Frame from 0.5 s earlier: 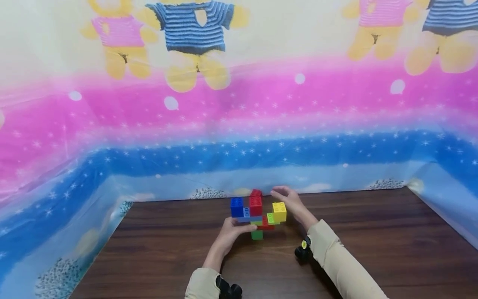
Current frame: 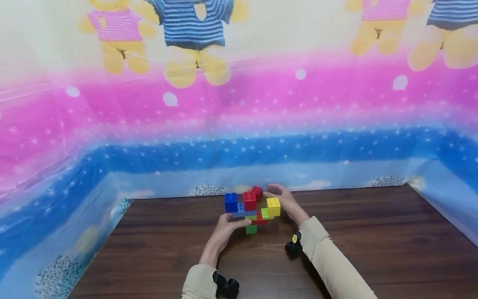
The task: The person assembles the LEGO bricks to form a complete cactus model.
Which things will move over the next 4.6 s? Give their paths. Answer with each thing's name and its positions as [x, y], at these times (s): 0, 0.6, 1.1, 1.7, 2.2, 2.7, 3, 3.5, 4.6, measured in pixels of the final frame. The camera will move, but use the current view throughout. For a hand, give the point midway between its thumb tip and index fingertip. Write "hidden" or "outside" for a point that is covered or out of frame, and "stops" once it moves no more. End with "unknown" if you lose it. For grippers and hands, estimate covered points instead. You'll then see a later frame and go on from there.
red LEGO brick: [258, 193] [257, 192] [257, 192] [260, 195] [268, 192] [265, 186] [262, 183] [252, 187] [250, 188]
right hand: [261, 187] [252, 188] [251, 191] [257, 192] [263, 188] [261, 180] [257, 178] [246, 184] [245, 186]

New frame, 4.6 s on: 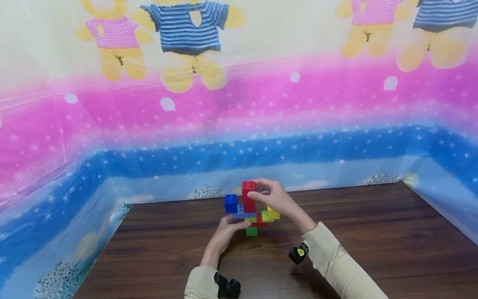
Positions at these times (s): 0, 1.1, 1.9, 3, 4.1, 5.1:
multicolored LEGO cactus model: [251, 215] [251, 216] [252, 215] [258, 210] [252, 203] [258, 206]
red LEGO brick: [248, 189] [248, 190] [251, 189] [260, 180] [247, 173] [257, 178]
right hand: [243, 187] [244, 189] [247, 188] [259, 177] [267, 195] [268, 201]

